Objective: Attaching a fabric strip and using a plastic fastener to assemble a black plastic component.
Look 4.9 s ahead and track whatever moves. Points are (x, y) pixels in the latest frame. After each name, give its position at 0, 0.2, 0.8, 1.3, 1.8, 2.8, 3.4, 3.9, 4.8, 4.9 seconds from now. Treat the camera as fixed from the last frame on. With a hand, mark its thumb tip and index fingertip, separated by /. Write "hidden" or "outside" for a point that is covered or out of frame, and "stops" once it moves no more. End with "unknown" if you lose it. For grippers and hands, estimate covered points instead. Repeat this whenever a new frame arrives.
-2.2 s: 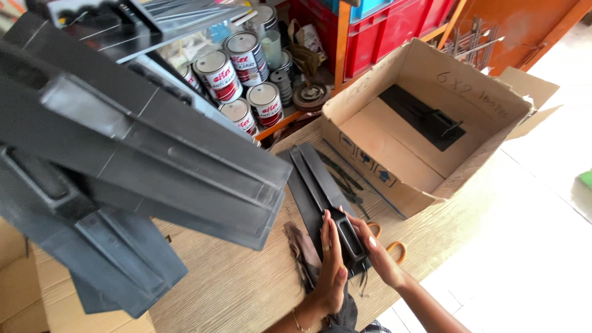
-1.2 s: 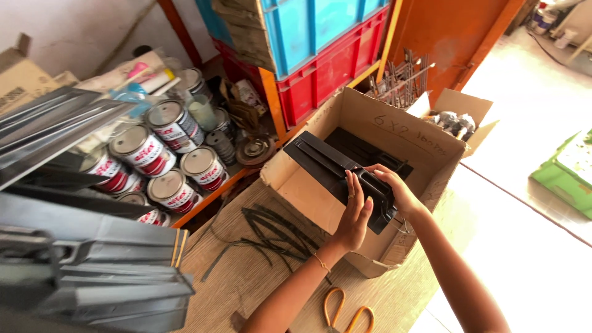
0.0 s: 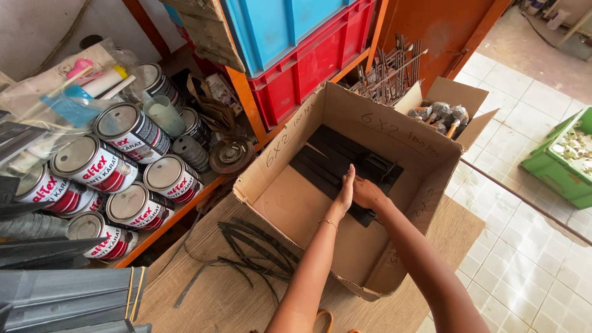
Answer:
left hand: (351, 168)/(344, 174) (351, 170)/(350, 167) (367, 191)/(340, 183) (333, 240)/(303, 200) outside outside outside outside outside outside
right hand: (348, 189)/(347, 179) (359, 194)/(351, 176) (350, 204)/(350, 174) (305, 233)/(315, 191) outside outside outside outside outside outside

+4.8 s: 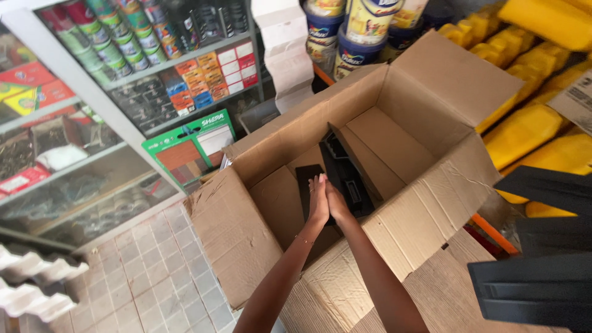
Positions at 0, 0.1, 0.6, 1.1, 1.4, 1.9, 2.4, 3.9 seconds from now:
black plastic trowel: (314, 194) (313, 195) (360, 197) (473, 329) outside outside outside outside
left hand: (321, 177)/(316, 174) (324, 179)/(316, 174) (363, 213)/(359, 182) outside/(462, 304) outside outside outside outside
right hand: (328, 179)/(323, 177) (328, 181)/(321, 178) (365, 210)/(369, 190) outside/(453, 303) outside outside outside outside

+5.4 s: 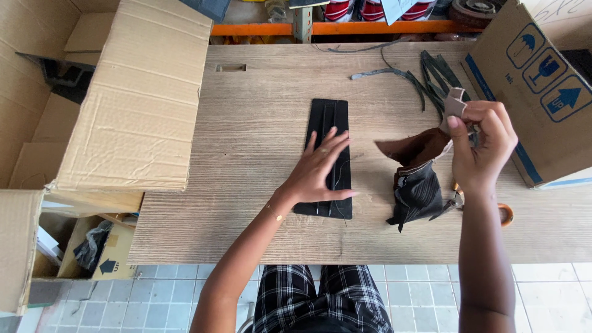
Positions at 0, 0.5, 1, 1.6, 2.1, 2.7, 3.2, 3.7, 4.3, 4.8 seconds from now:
brown and black cloth rag: (421, 171) (419, 171) (423, 172) (422, 172) (414, 190) (394, 191) (396, 193) (400, 183) (399, 147) (399, 138)
left hand: (355, 196)/(349, 137) (351, 161)/(349, 162) (383, 146)/(383, 138) (401, 221)/(393, 190) (328, 176)/(323, 140) (333, 199)/(328, 151) (332, 201)/(331, 158) (332, 202)/(331, 159) (333, 205)/(333, 162) (336, 205)/(333, 160)
right hand: (452, 115)/(460, 124) (452, 117)/(457, 125) (451, 122)/(454, 128) (448, 117)/(453, 123) (362, 170)/(362, 166) (346, 250)/(332, 206) (345, 247)/(331, 206) (330, 200)/(336, 168) (341, 143)/(337, 120) (338, 117)/(337, 101)

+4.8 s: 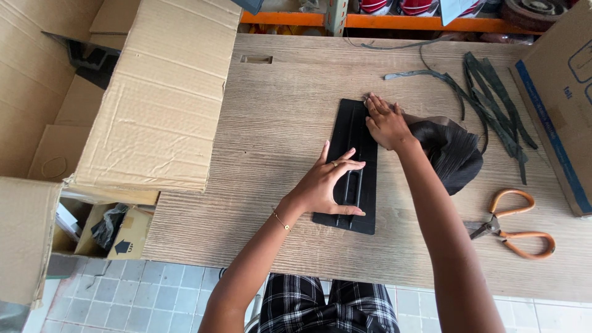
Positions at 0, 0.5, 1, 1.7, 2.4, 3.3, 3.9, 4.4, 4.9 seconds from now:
brown and black cloth rag: (439, 150) (450, 185) (447, 166) (453, 173) (456, 178) (460, 196) (461, 196) (461, 194) (450, 179)
right hand: (369, 117)/(369, 98) (372, 186)/(364, 162) (372, 133)/(369, 111) (371, 139)/(369, 119) (375, 145)/(370, 124) (367, 197)/(365, 171) (363, 210)/(362, 180) (373, 184)/(367, 160) (372, 146)/(368, 122)

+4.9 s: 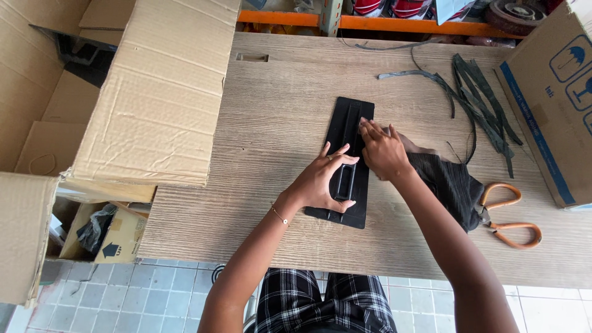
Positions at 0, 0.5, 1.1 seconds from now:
brown and black cloth rag: (439, 178) (432, 168) (431, 179)
right hand: (365, 146)/(361, 123) (376, 127)/(363, 106) (360, 161)/(348, 150)

